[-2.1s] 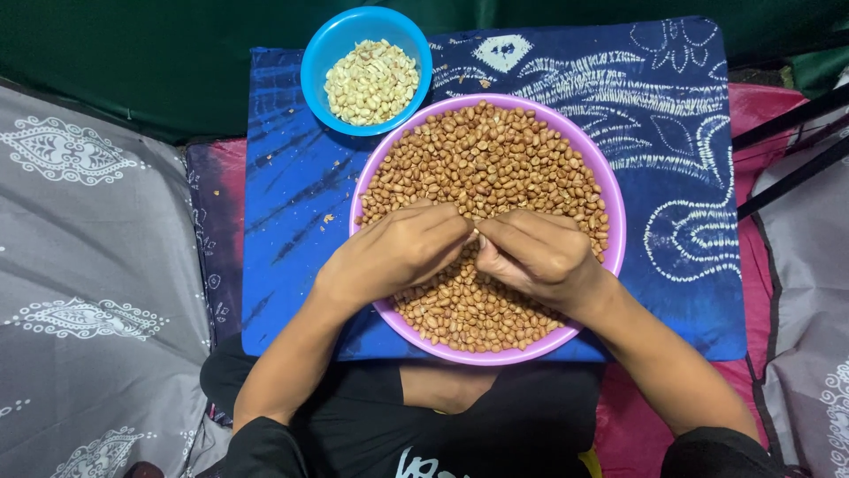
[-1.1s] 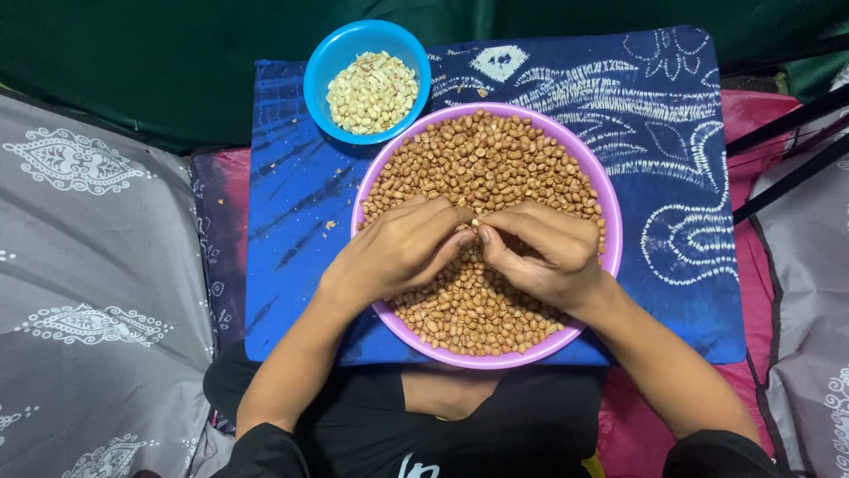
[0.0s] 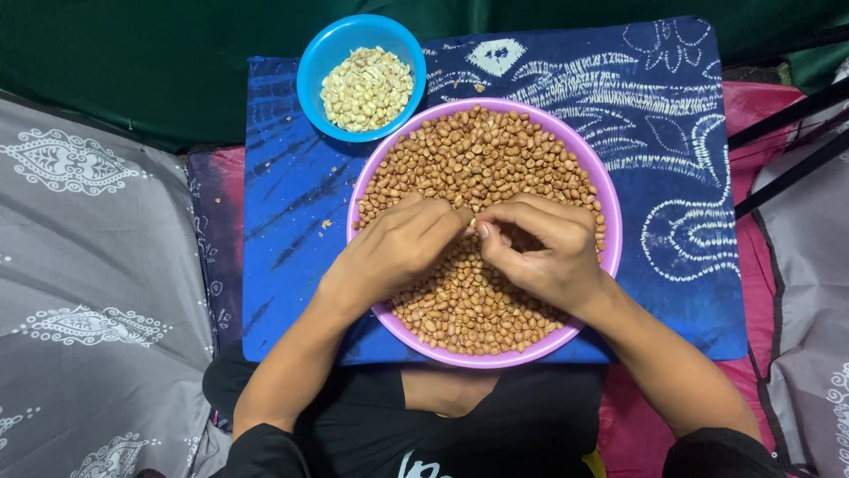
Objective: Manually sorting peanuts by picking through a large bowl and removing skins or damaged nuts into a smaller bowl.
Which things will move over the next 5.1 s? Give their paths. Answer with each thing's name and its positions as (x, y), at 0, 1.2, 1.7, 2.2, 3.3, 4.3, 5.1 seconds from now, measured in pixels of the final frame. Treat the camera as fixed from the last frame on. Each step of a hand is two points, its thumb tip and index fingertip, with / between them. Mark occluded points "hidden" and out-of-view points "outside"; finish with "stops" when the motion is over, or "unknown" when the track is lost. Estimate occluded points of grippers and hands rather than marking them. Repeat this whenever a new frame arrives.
left hand: (459, 220)/(463, 219) (463, 224)/(469, 224) (460, 221)/(474, 212) (464, 225)/(476, 211) (462, 225)/(471, 212) (469, 223)/(478, 224) (476, 234)/(475, 242)
right hand: (486, 221)/(484, 225) (488, 219)/(482, 223) (479, 224)/(477, 217) (506, 208)/(492, 223) (498, 212)/(479, 215) (492, 222)/(481, 223) (490, 228)/(486, 228)

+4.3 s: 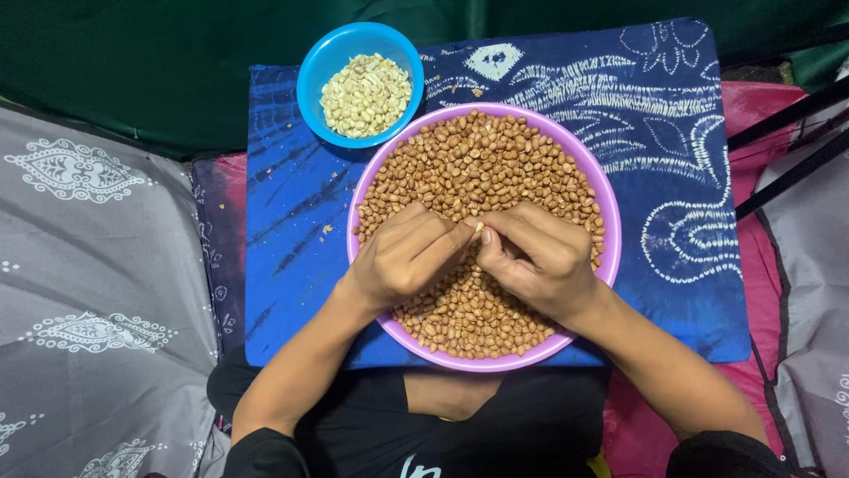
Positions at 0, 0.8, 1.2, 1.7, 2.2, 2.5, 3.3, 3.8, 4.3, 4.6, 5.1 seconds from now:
left hand: (467, 225)/(476, 226) (474, 236)/(473, 244) (466, 238)/(473, 234) (468, 235)/(471, 235) (467, 235)/(474, 231) (470, 236)/(476, 230) (475, 239)/(484, 235) (466, 238)/(471, 232) stops

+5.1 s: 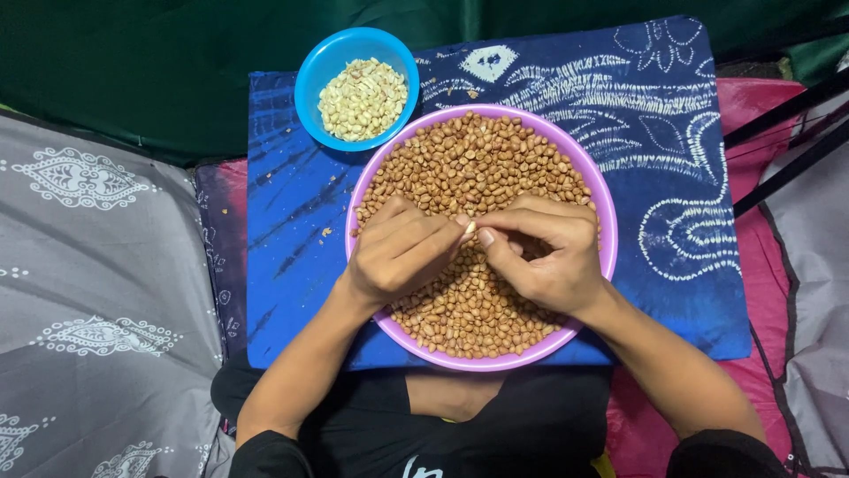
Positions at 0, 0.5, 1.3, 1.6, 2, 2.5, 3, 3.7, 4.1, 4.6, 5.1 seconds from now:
pale partly skinned peanut: (470, 228) (477, 233) (477, 240) (477, 242) (477, 239) (477, 247) (478, 244) (434, 238) (368, 178) hidden hidden
left hand: (464, 227)/(469, 229) (469, 235)/(473, 235) (464, 242)/(471, 243) (460, 244)/(470, 246) (462, 242)/(469, 244) (460, 250)/(468, 251) (462, 249)/(469, 248) (426, 241)/(425, 239) (357, 188)/(359, 181) (343, 162)/(342, 161) (403, 239)/(397, 233)
right hand: (487, 229)/(475, 229) (487, 229)/(473, 229) (493, 234)/(478, 239) (492, 235)/(477, 242) (489, 233)/(478, 240) (485, 233)/(475, 246) (487, 234)/(468, 243) (452, 240)/(435, 232) (383, 179)/(376, 183) (374, 143)/(385, 154) (486, 225)/(517, 250)

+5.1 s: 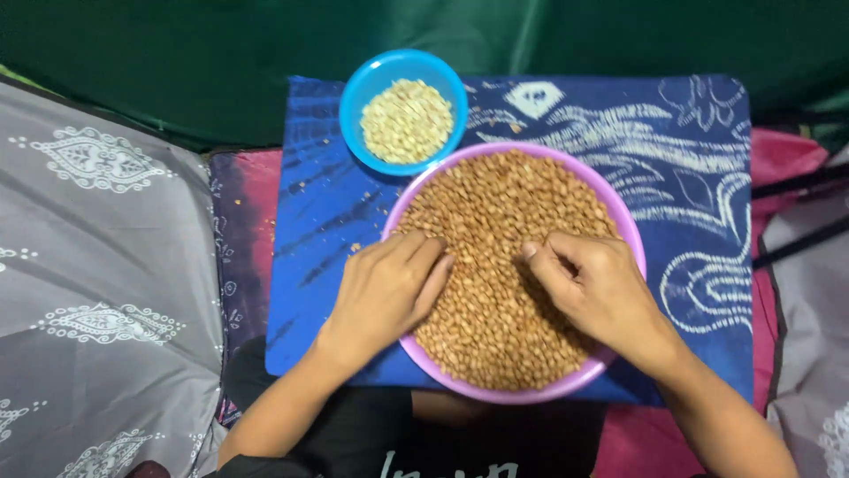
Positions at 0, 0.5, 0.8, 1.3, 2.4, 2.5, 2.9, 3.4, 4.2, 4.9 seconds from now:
left hand: (448, 261)/(440, 254) (494, 261)/(461, 223) (486, 248)/(487, 224) (486, 252)/(492, 221) (479, 261)/(491, 248) (480, 260)/(490, 249) (479, 265)/(481, 254) (485, 264)/(490, 245) (500, 255)/(506, 242) (507, 266)/(504, 262)
right hand: (531, 256)/(559, 284) (521, 297)/(550, 230) (524, 283)/(523, 241) (543, 256)/(542, 206) (538, 254)/(535, 246) (538, 250)/(539, 242) (520, 261)/(508, 252) (533, 255)/(525, 237) (532, 254)/(517, 247) (522, 253)/(512, 248)

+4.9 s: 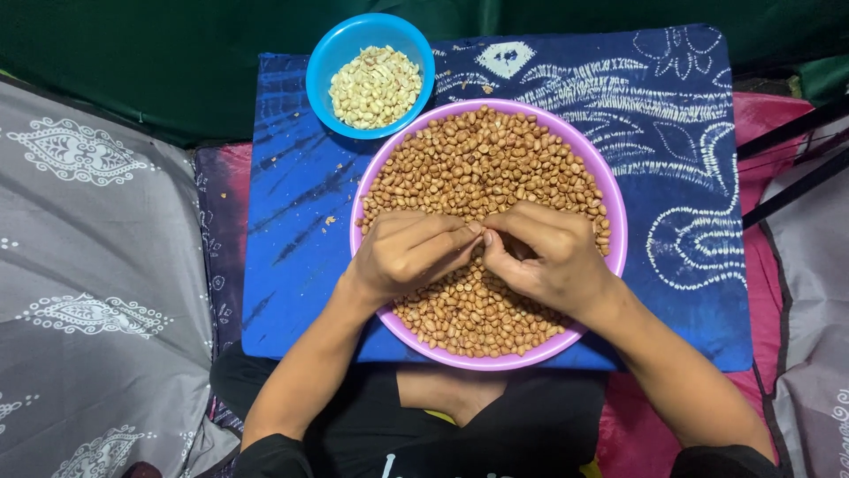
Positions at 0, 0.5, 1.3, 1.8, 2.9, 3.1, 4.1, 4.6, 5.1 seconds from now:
left hand: (476, 244)/(473, 240) (476, 247)/(474, 243) (474, 239)/(471, 235) (473, 240)/(470, 230) (467, 237)/(472, 228) (468, 234)/(475, 221) (473, 236)/(471, 231) stops

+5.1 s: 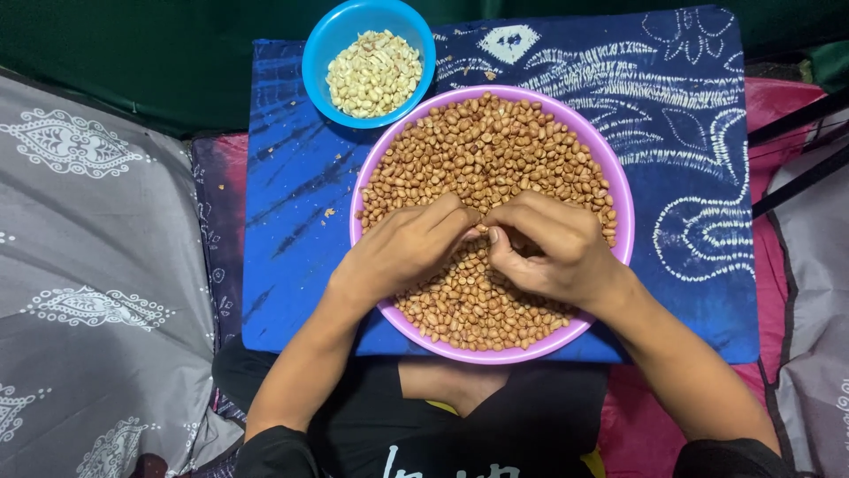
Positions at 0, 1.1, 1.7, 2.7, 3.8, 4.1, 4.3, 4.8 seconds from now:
brown-skinned peanut: (483, 228) (479, 231) (483, 232) (484, 235) (482, 243) (484, 244) (480, 239) (482, 246)
left hand: (467, 225)/(471, 222) (471, 237)/(470, 228) (473, 246)/(470, 233) (479, 244)/(474, 241) (475, 249)/(467, 251) (475, 251)/(467, 253) (468, 246)/(462, 251) (471, 253)/(467, 255)
right hand: (494, 226)/(487, 222) (490, 226)/(481, 237) (491, 230)/(493, 245) (491, 237)/(490, 245) (489, 246)/(491, 254) (491, 244)/(496, 258) (492, 239)/(491, 253) (491, 250)/(499, 266)

